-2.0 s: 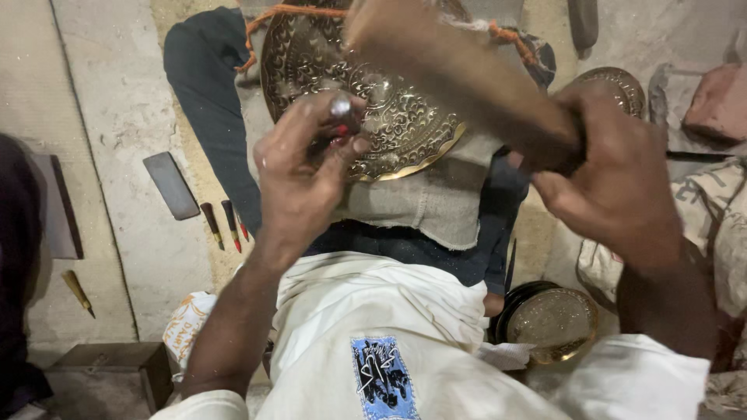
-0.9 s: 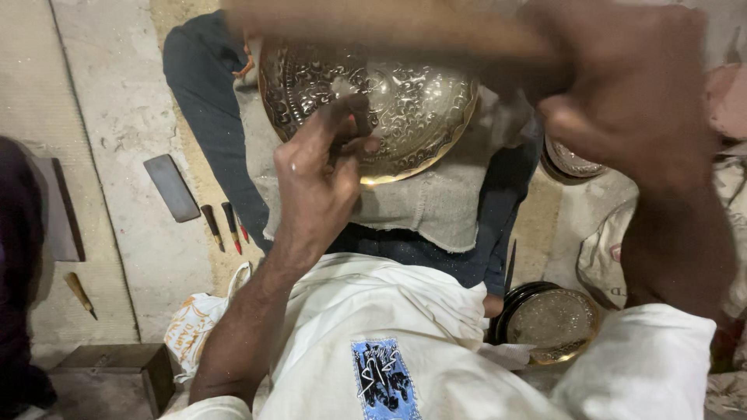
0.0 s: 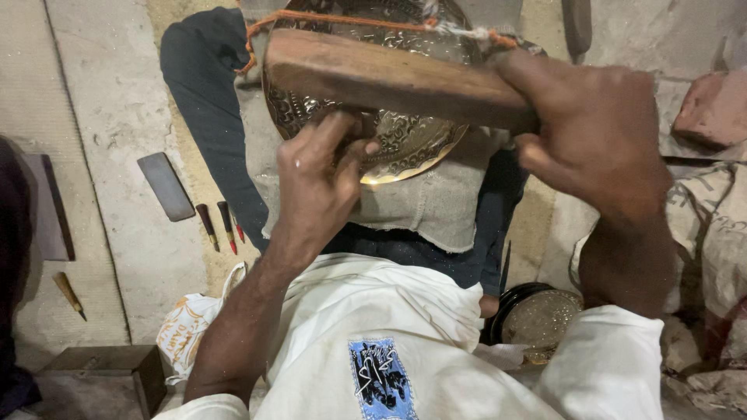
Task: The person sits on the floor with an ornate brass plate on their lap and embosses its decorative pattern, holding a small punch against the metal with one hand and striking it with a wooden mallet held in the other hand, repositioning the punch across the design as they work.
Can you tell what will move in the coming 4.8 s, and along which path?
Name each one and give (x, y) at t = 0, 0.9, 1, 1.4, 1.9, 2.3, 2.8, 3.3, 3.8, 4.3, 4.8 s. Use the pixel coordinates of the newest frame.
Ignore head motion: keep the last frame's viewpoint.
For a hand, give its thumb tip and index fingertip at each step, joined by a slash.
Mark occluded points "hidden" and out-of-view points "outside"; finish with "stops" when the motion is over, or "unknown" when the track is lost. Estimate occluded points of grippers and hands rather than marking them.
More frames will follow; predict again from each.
wooden block mallet: (426, 84) (553, 42) (424, 70) (556, 58) (485, 55) (440, 97) (454, 84) (476, 61) (482, 69) (618, 38) (588, 31)
small metal punch with red shaft: (360, 123) (377, 110) (375, 112) (376, 109) (378, 105) (373, 117) (384, 111) (389, 108) (364, 102) (396, 103) (400, 101)
left hand: (360, 136)/(370, 125) (372, 131)/(379, 101) (371, 126)/(375, 111) (372, 133)/(378, 98) (352, 126)/(377, 96) (359, 125)/(378, 115) (361, 127)/(388, 105) (368, 129)/(391, 98) (371, 114)/(379, 89) (378, 126)/(392, 99) (384, 124)/(398, 94)
right hand: (527, 129)/(507, 75) (497, 115)/(504, 76) (530, 115)/(516, 72) (520, 103)/(542, 43) (528, 128)/(527, 90) (527, 133)/(516, 99) (528, 138)/(522, 107) (528, 140)/(525, 94) (517, 149)/(534, 111) (505, 109)/(526, 74) (516, 118)/(528, 90)

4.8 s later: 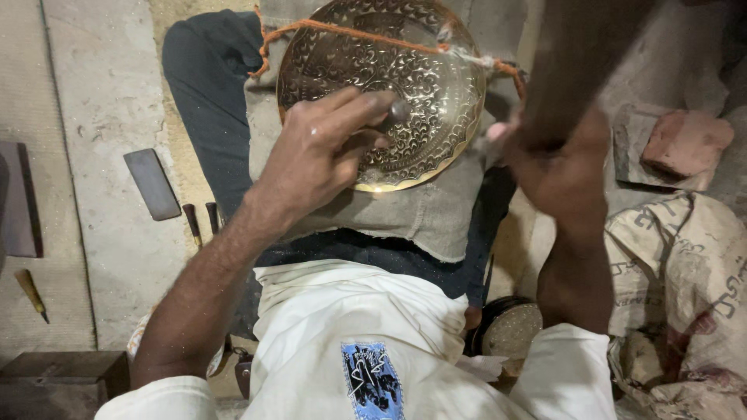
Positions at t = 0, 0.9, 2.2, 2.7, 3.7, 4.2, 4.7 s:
wooden block mallet: (572, 64) (533, 71) (543, 91) (633, 78) (611, 76) (498, 98) (445, 73)
small metal punch with red shaft: (394, 114) (404, 115) (412, 114) (413, 114) (417, 114) (396, 107) (366, 108)
left hand: (378, 135)/(394, 107) (376, 138)/(399, 110) (376, 140)/(403, 112) (383, 142)/(402, 111) (375, 133)/(410, 106) (367, 118)/(407, 98) (359, 132)/(367, 96)
right hand: (504, 138)/(517, 113) (504, 137)/(532, 114) (500, 141)/(523, 124) (520, 127)/(537, 114) (523, 138)/(541, 128) (515, 159)/(521, 142) (490, 139)/(505, 92)

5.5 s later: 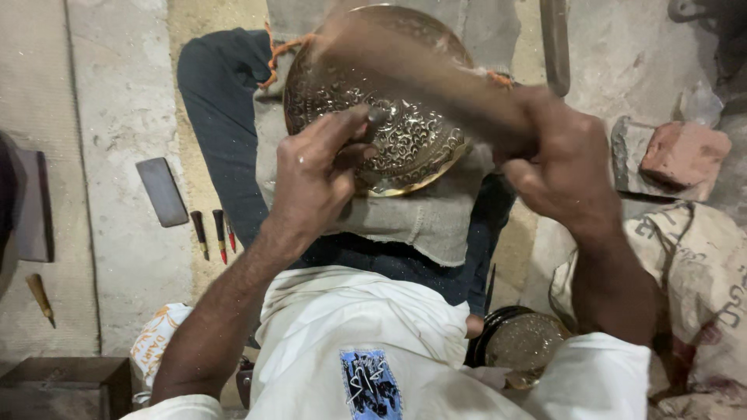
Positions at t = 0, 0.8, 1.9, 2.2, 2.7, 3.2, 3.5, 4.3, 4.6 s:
wooden block mallet: (444, 87) (440, 114) (455, 123) (470, 115) (468, 68) (481, 73) (520, 78) (463, 120) (468, 154)
small metal punch with red shaft: (375, 119) (369, 132) (371, 132) (357, 127) (349, 124) (356, 123) (356, 123) (357, 129) (342, 126)
left hand: (343, 151)/(370, 108) (361, 143)/(379, 116) (352, 146)/(377, 119) (351, 143)/(366, 114) (345, 142)/(350, 103) (350, 145)/(357, 113) (352, 144)/(357, 109) (348, 154)/(358, 115) (343, 139)/(353, 119)
right hand: (509, 141)/(509, 97) (524, 153)/(509, 119) (516, 167)/(507, 134) (512, 175)/(519, 134) (533, 132)/(525, 73) (539, 140)/(533, 87) (526, 169)/(537, 101) (520, 184)/(517, 137) (520, 180)/(522, 140)

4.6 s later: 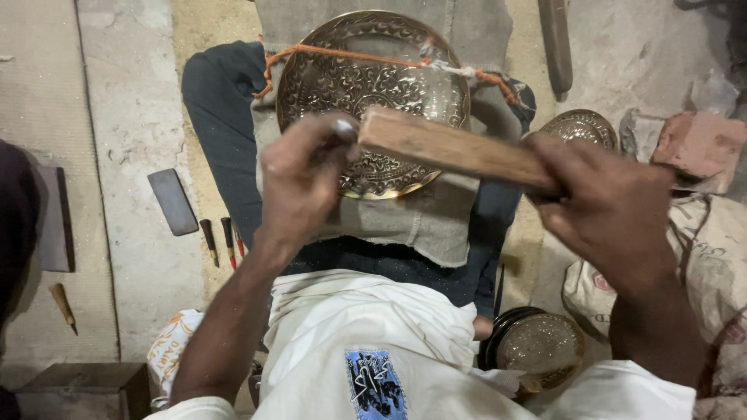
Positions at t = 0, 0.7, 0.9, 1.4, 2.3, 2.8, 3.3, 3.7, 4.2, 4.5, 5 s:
wooden block mallet: (473, 154) (465, 86) (453, 63) (559, 45) (471, 101) (474, 107) (471, 103) (460, 122) (489, 46) (478, 77) (510, 83)
small metal punch with red shaft: (344, 132) (348, 141) (366, 117) (368, 116) (357, 131) (369, 134) (382, 128) (377, 137) (341, 105) (372, 101) (394, 120)
left hand: (347, 145)/(355, 124) (350, 144)/(369, 113) (358, 138)/(371, 101) (362, 137)/(368, 102) (342, 153)/(366, 106) (357, 153)/(380, 112) (363, 154)/(390, 102) (373, 149)/(393, 125) (362, 135)/(353, 89) (385, 131)/(389, 92) (389, 148)/(400, 115)
right hand: (527, 178)/(527, 138) (497, 99)/(508, 58) (530, 97)/(513, 48) (514, 113)/(525, 87) (523, 103)/(530, 86) (535, 123)/(525, 89) (536, 137)/(528, 86) (529, 154)/(523, 105) (469, 128)/(496, 93) (475, 160)/(510, 103) (495, 161)/(522, 117)

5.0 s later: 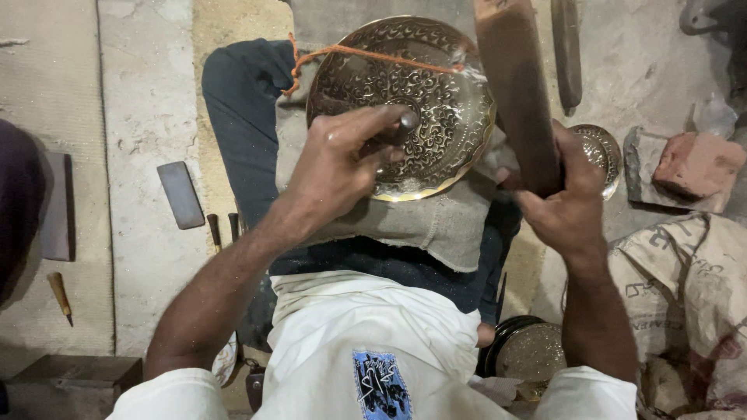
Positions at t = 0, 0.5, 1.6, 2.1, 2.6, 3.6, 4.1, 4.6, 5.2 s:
wooden block mallet: (519, 96) (471, 106) (598, 103) (528, 97) (496, 109) (623, 106) (565, 137) (498, 158) (522, 155)
small metal punch with red shaft: (404, 125) (411, 131) (427, 131) (430, 131) (430, 131) (439, 134) (437, 132) (427, 132) (414, 127)
left hand: (397, 152)/(411, 121) (393, 153)/(413, 126) (403, 151)/(424, 125) (405, 151)/(425, 125) (404, 152)/(431, 128) (405, 161)/(431, 131) (410, 154)/(441, 130) (401, 157)/(432, 141) (404, 146)/(424, 110)
right hand: (501, 171)/(530, 129) (523, 172)/(525, 121) (550, 161)/(579, 130) (549, 181)/(556, 139) (539, 187)/(546, 151) (529, 190)/(540, 172) (514, 199)/(531, 175) (520, 217)/(538, 182) (532, 195)/(547, 166)

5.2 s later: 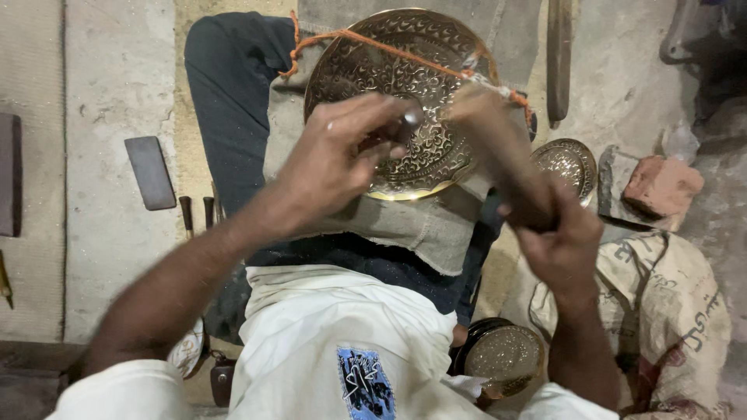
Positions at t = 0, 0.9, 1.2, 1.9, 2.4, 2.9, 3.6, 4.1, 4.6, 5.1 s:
wooden block mallet: (504, 161) (488, 81) (535, 76) (549, 90) (546, 88) (455, 124) (612, 111) (602, 121) (585, 101) (562, 125)
small metal punch with red shaft: (405, 124) (404, 121) (406, 121) (411, 124) (414, 124) (397, 135) (431, 124) (437, 119) (444, 122) (445, 123)
left hand: (393, 141)/(416, 108) (380, 140)/(400, 119) (387, 142)/(403, 114) (394, 143)/(409, 117) (387, 141)/(408, 119) (378, 145)/(408, 128) (404, 144)/(432, 121) (407, 140)/(429, 118) (405, 139)/(438, 117) (408, 141)/(435, 118)
right hand: (510, 201)/(527, 175) (534, 151)/(535, 105) (528, 146)/(543, 113) (550, 142)/(567, 111) (536, 157)/(560, 132) (531, 172)/(523, 127) (525, 161)/(570, 127) (540, 165)/(581, 134) (537, 169)/(560, 131) (537, 184)/(555, 151)

